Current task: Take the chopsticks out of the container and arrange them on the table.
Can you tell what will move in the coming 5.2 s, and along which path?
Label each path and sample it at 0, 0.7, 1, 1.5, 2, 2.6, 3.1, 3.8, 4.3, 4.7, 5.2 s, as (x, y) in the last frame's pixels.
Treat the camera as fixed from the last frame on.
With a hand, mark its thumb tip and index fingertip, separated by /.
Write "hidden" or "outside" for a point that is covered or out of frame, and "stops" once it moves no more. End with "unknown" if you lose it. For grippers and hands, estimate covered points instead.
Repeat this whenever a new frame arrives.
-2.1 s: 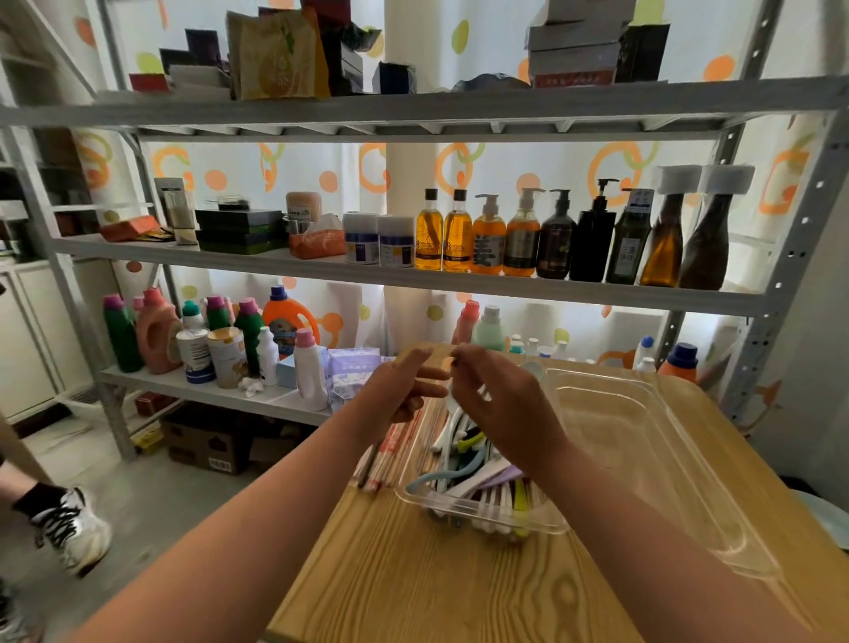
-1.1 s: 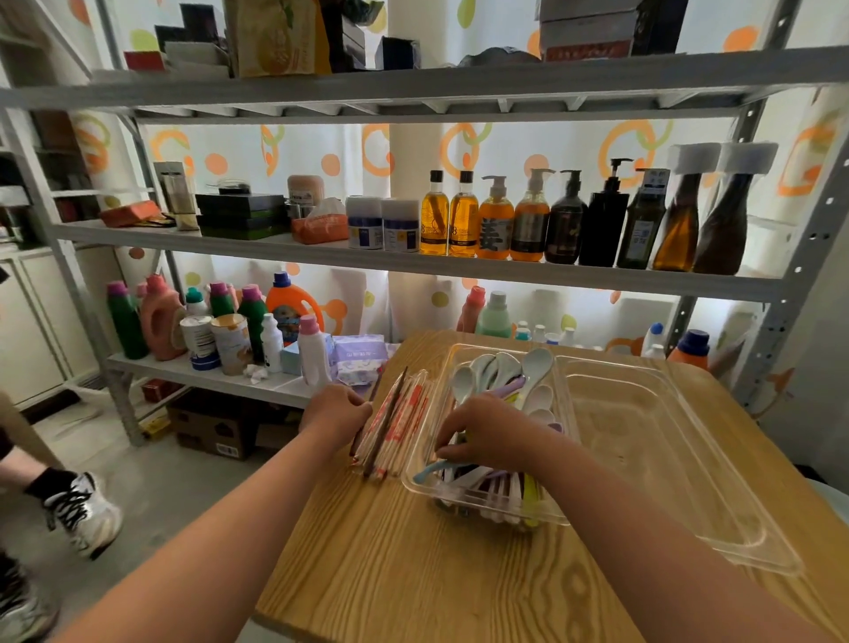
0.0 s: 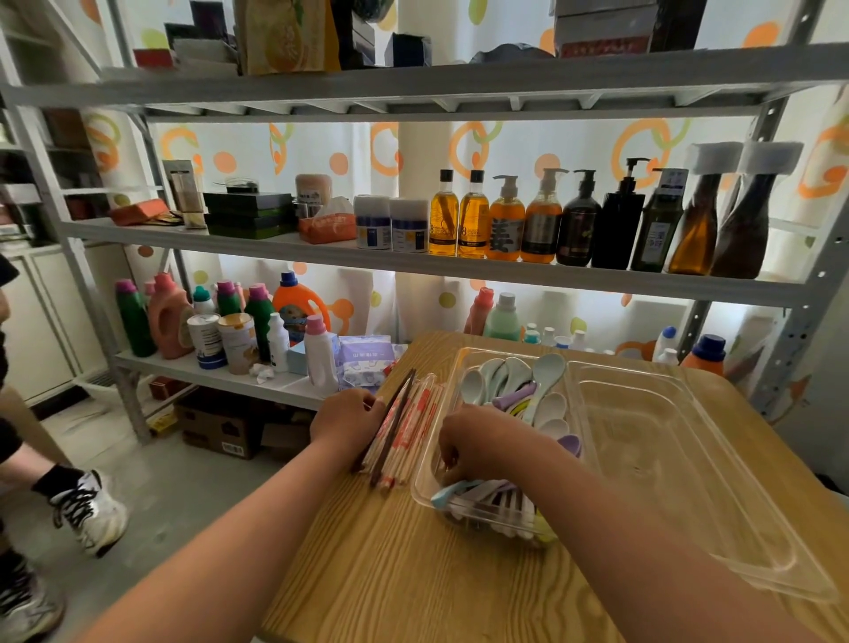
chopsticks in red-printed wrapper: hidden hidden (454, 435) (480, 394) (500, 374) (406, 364) (402, 422) hidden hidden hidden hidden
left hand: (383, 392)/(375, 404) (398, 385)/(392, 394) (406, 378)/(401, 389) (433, 371)/(431, 377) (486, 386)/(488, 384) (411, 358)/(412, 384) (406, 411)/(399, 419) (409, 401)/(399, 404) (411, 398)/(405, 400) (414, 385)/(412, 391) (443, 344)/(457, 385)
right hand: (440, 470)/(446, 459) (443, 466)/(440, 458) (444, 429)/(450, 425) (507, 339)/(514, 325) (541, 299)/(539, 286) (458, 411)/(453, 407) (440, 464)/(434, 443) (443, 454)/(445, 433) (436, 458)/(438, 433) (432, 431)/(430, 419) (507, 333)/(504, 330)

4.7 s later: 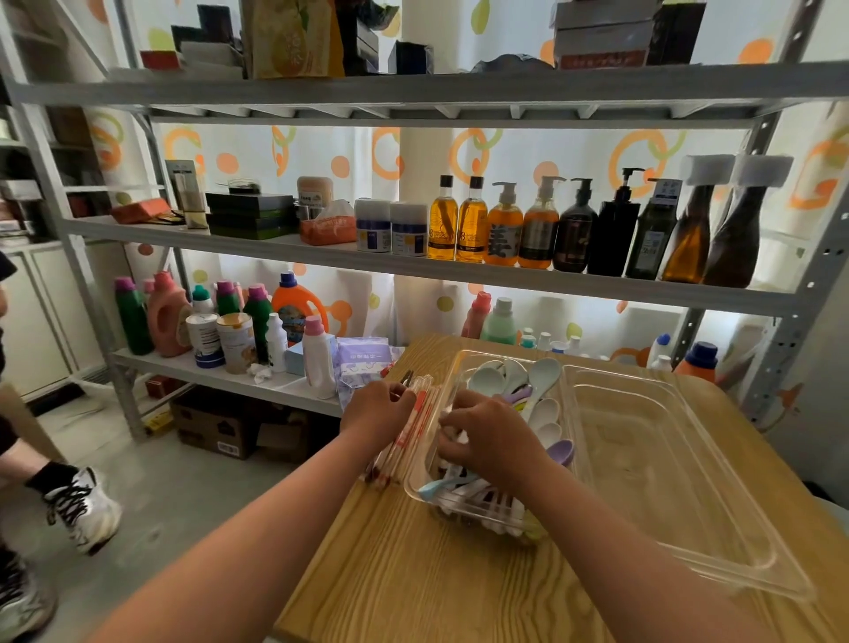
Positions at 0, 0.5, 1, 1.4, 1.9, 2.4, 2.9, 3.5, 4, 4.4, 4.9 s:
chopsticks in red-printed wrapper: hidden (470, 394) (433, 380) (404, 419) (408, 424) hidden hidden hidden hidden hidden hidden
left hand: (411, 386)/(409, 392) (440, 346)/(453, 386) (443, 352)/(452, 369) (417, 402)/(403, 412) (413, 410)/(388, 418) (411, 405)/(390, 423) (448, 384)/(436, 404) (457, 393)/(447, 407) stops
right hand: (428, 431)/(426, 419) (502, 335)/(500, 333) (439, 403)/(429, 381) (498, 380)/(492, 366) (513, 393)/(509, 390) (496, 403)/(494, 409) (526, 457)/(526, 444) (532, 478)/(527, 455) (546, 480)/(541, 459) (534, 482)/(535, 454) (531, 476)/(538, 448)

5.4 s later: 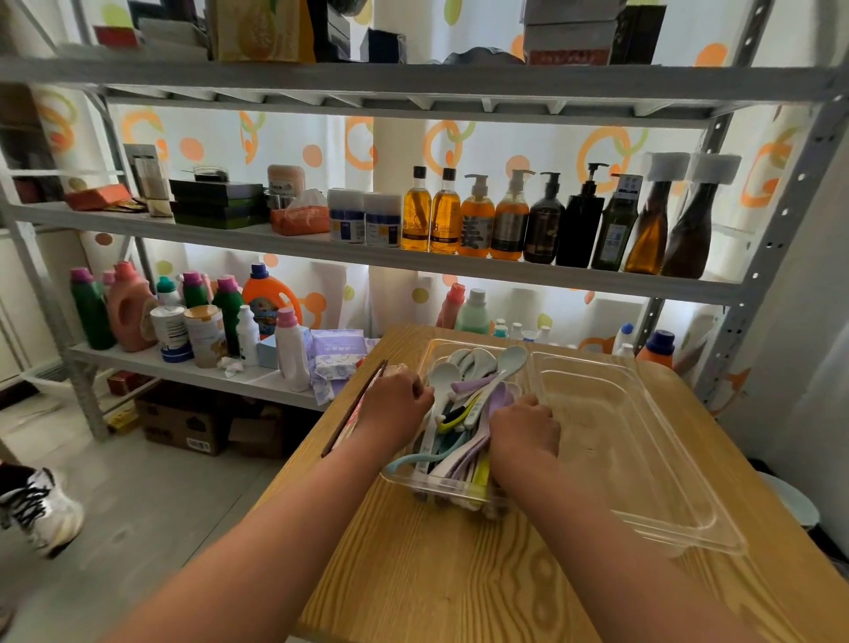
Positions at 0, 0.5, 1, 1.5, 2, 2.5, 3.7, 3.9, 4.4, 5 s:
chopsticks in red-printed wrapper: hidden (519, 427) (508, 339) (439, 339) (374, 385) (375, 404) hidden hidden hidden hidden
chopsticks in red-printed wrapper: hidden hidden hidden hidden hidden hidden hidden hidden (519, 442) (510, 342)
left hand: (431, 381)/(421, 394) (431, 380)/(420, 395) (436, 354)/(432, 391) (448, 337)/(449, 366) (390, 377)/(373, 396) (388, 400)/(367, 406) (417, 391)/(408, 398) (417, 388)/(407, 395) (418, 388)/(408, 398) (420, 351)/(417, 373)
right hand: (507, 422)/(516, 397) (514, 382)/(522, 383) (497, 334)/(503, 326) (445, 386)/(441, 361) (498, 412)/(512, 391) (511, 452)/(510, 397) (507, 446)/(517, 399) (516, 406)/(524, 400) (517, 402)/(524, 405) (500, 334)/(507, 329)

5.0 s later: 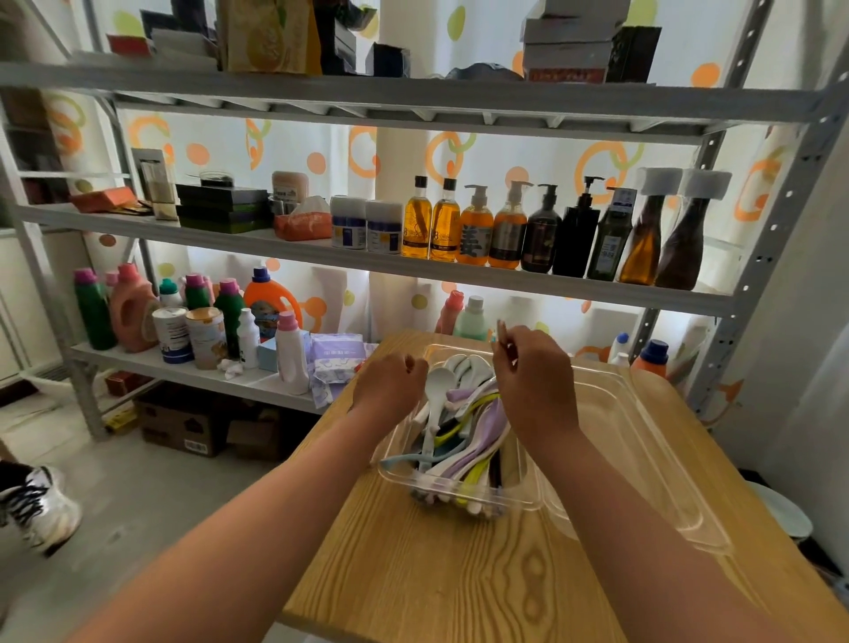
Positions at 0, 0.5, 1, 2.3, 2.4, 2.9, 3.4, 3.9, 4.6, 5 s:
chopsticks in red-printed wrapper: (504, 347) (440, 348) (372, 392) hidden hidden hidden hidden hidden hidden hidden
black chopstick with silver band: hidden hidden hidden hidden hidden hidden (511, 431) (503, 377) (423, 380) (381, 401)
left hand: (418, 355)/(414, 376) (439, 342)/(438, 367) (380, 375)/(377, 392) (419, 388)/(423, 374) (420, 389)/(425, 376) (419, 390)/(425, 380) (421, 391)/(424, 384) (455, 354)/(455, 367) (426, 353)/(425, 361) (394, 386)/(382, 390)
right hand: (494, 340)/(501, 335) (434, 404)/(424, 377) (447, 388)/(444, 371) (499, 456)/(502, 410) (499, 456)/(502, 409) (501, 407)/(511, 414) (502, 412)/(520, 409) (480, 393)/(509, 379) (457, 387)/(466, 393) (495, 437)/(499, 413)

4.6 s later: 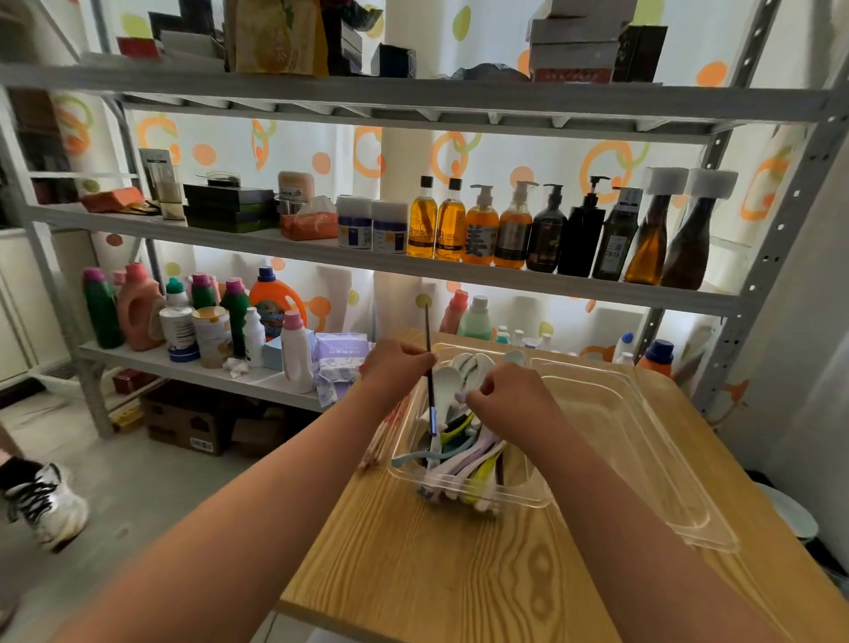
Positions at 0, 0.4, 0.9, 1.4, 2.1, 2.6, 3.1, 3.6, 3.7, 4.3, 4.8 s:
black chopstick with silver band: (431, 379) (389, 400) (385, 419) hidden hidden hidden hidden hidden hidden hidden hidden
dark brown chopstick: (500, 469) (500, 469) hidden hidden hidden (526, 417) (486, 374) (415, 364) (400, 374) (373, 414) hidden
left hand: (434, 352)/(433, 360) (402, 385)/(390, 389) (405, 388)/(391, 395) (432, 382)/(413, 392) (430, 382)/(414, 389) (432, 388)/(414, 391) (460, 344)/(461, 373) (418, 342)/(417, 357) (405, 355)/(399, 367) (393, 388)/(371, 394) (428, 379)/(416, 384)
right hand: (465, 386)/(474, 392) (502, 436)/(506, 412) (509, 451)/(507, 420) (508, 449)/(509, 411) (514, 407)/(516, 415) (528, 407)/(537, 389) (473, 393)/(493, 400) (475, 401)/(476, 417) (486, 417)/(477, 423) (499, 412)/(499, 429) (498, 463)/(497, 441)

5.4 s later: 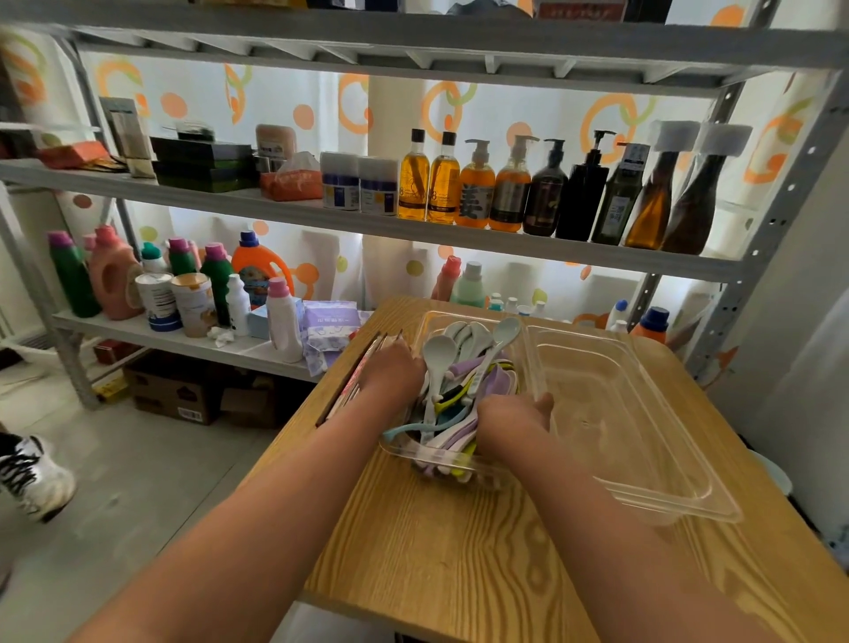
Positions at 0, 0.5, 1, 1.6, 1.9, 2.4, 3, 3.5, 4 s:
light wooden chopstick: hidden hidden (530, 395) (484, 356) (431, 351) (348, 366) (334, 377) (322, 386) (322, 386)
left hand: (420, 348)/(409, 353) (420, 348)/(409, 350) (423, 349)/(409, 348) (430, 315)/(429, 345) (433, 321)/(439, 340) (372, 356)/(360, 365) (407, 342)/(396, 361) (421, 358)/(410, 372) (422, 358)/(410, 377)
right hand: (493, 426)/(489, 410) (488, 409)/(501, 401) (515, 386)/(528, 376) (463, 366)/(477, 371) (424, 358)/(431, 366) (501, 384)/(502, 380) (504, 425)/(499, 403) (490, 433)/(502, 410) (498, 432)/(498, 415)

